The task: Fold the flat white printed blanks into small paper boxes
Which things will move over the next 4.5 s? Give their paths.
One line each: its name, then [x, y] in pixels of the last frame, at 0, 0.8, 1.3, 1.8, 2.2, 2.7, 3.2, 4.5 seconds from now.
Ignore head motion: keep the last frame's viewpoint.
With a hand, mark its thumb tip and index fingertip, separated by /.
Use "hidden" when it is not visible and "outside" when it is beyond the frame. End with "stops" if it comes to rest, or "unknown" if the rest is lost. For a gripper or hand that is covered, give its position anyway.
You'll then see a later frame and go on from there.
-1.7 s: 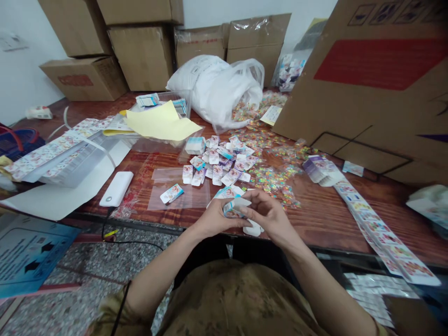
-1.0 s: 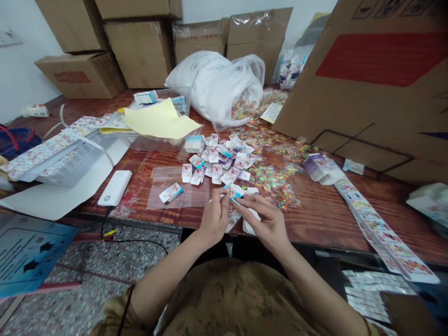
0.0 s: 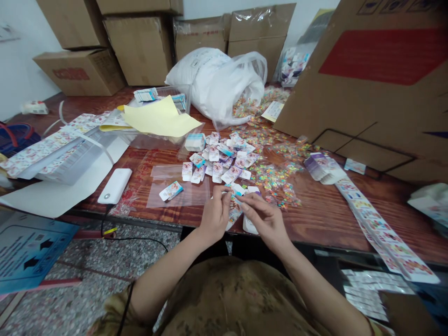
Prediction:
small white and blue printed paper box: hidden [226, 193] [229, 195] [231, 207] [232, 207] [234, 204] [240, 205] [236, 211]
left hand: [229, 195]/[230, 193] [226, 204]/[222, 195] [239, 201]/[235, 196] [240, 215]/[242, 215] [239, 216]/[238, 216] [253, 224]/[243, 214] [257, 217]/[241, 201] [229, 198]/[231, 198]
right hand: [242, 207]/[234, 198] [227, 193]/[232, 194] [234, 192]/[236, 197] [235, 205]/[236, 210] [235, 207]/[239, 213] [244, 205]/[249, 193] [246, 198]/[245, 198] [244, 207]/[241, 201]

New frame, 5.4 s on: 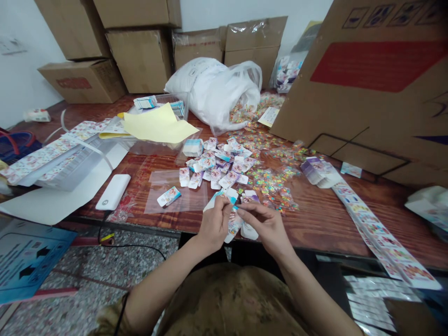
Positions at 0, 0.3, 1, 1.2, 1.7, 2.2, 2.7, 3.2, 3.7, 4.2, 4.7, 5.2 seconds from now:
small white and blue printed paper box: [233, 219] [233, 220] [238, 219] [238, 220] [230, 219] [227, 183] [224, 156] [224, 156] [225, 156] [224, 181] [221, 208] [219, 213]
left hand: [230, 205]/[231, 209] [231, 204]/[231, 209] [236, 205]/[237, 209] [235, 206]/[237, 209] [230, 199]/[229, 201] [225, 205]/[222, 200] [223, 207]/[218, 198] [223, 207]/[218, 199] [222, 208]/[217, 200] [227, 187]/[221, 177] [236, 205]/[228, 199] [235, 212]/[232, 207]
right hand: [238, 212]/[236, 208] [240, 212]/[238, 210] [245, 207]/[243, 208] [244, 210]/[242, 212] [236, 213]/[233, 209] [242, 178]/[247, 163] [247, 188]/[242, 187] [227, 199]/[231, 198] [231, 162]/[245, 153] [227, 204]/[219, 200] [237, 200]/[233, 196] [237, 205]/[232, 203]

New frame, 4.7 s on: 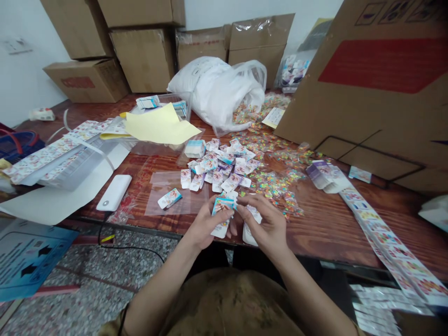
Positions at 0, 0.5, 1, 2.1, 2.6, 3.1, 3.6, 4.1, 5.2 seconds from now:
small white and blue printed paper box: [223, 215] [221, 220] [222, 221] [210, 163] stops
small white and blue printed paper box: hidden hidden hidden [223, 203] [225, 207] [226, 220] stops
left hand: [238, 211]/[230, 204] [238, 219]/[234, 212] [241, 217]/[235, 215] [220, 214]/[217, 204] [224, 213]/[229, 208] [235, 226]/[234, 232] [240, 230]/[235, 229] [248, 232]/[236, 212] [228, 203]/[225, 200]
right hand: [239, 206]/[235, 201] [239, 211]/[234, 209] [238, 216]/[233, 213] [223, 203]/[229, 202] [227, 208]/[227, 213] [231, 216]/[228, 223] [234, 220]/[233, 224] [234, 217]/[236, 209] [237, 210]/[234, 208]

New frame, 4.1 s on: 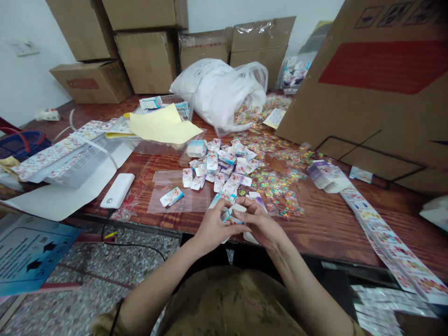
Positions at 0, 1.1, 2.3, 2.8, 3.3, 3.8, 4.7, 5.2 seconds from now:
small white and blue printed paper box: [232, 214] [231, 214] [228, 164] stops
small white and blue printed paper box: hidden hidden [229, 204] [230, 202] [230, 214] [233, 214] stops
left hand: [249, 228]/[237, 209] [229, 200]/[226, 198] [225, 200]/[224, 198] [227, 212]/[226, 205] [240, 226]/[239, 227] [251, 228]/[242, 221] [226, 200]/[226, 198] [229, 204]/[230, 201]
right hand: [235, 213]/[237, 206] [238, 206]/[235, 205] [234, 205]/[235, 206] [232, 203]/[233, 210] [235, 215]/[236, 221] [239, 208]/[245, 193] [239, 211]/[234, 207] [239, 208]/[239, 208]

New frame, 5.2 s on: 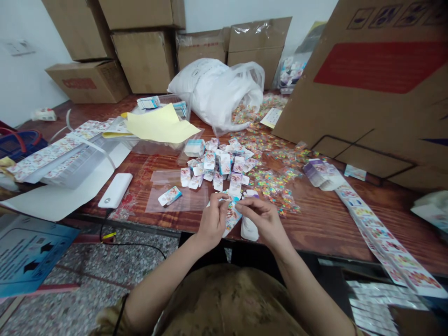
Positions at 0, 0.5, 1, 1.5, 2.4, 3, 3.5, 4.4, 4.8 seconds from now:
small white and blue printed paper box: hidden hidden hidden [222, 200] [223, 206] [225, 206] [226, 207] [231, 211] [227, 209]
left hand: [226, 202]/[227, 200] [222, 195]/[222, 194] [214, 171]/[213, 168] [220, 213]/[216, 204] [224, 221]/[218, 210] [220, 213]/[221, 209] [243, 220]/[231, 218] [229, 202]/[233, 202] [219, 199]/[221, 195]
right hand: [236, 207]/[236, 206] [230, 208]/[226, 201] [243, 194]/[241, 192] [224, 200]/[227, 194] [225, 201]/[227, 199] [225, 207]/[228, 213] [230, 209]/[232, 211] [237, 203]/[233, 199] [231, 205]/[228, 200]

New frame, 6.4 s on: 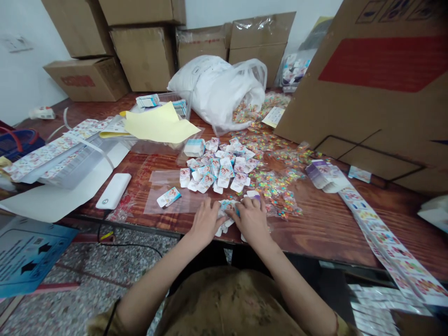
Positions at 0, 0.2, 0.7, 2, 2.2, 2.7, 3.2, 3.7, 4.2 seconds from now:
small white and blue printed paper box: [227, 208] [226, 208] [226, 218] [233, 217] [232, 214] [231, 216] [229, 215] [229, 216] [207, 166]
left hand: [223, 214]/[220, 208] [223, 219]/[220, 211] [238, 228]/[239, 233] [251, 228]/[234, 221] [245, 221]/[231, 222] [226, 212]/[230, 209] [221, 209]/[222, 204] [221, 208]/[222, 202] [213, 170]/[207, 158]
right hand: [229, 208]/[233, 209] [225, 208]/[232, 210] [233, 214]/[232, 221] [236, 218]/[238, 209] [236, 215]/[236, 209] [234, 211]/[235, 207] [232, 215]/[228, 211] [235, 214]/[227, 213] [233, 201]/[232, 198]

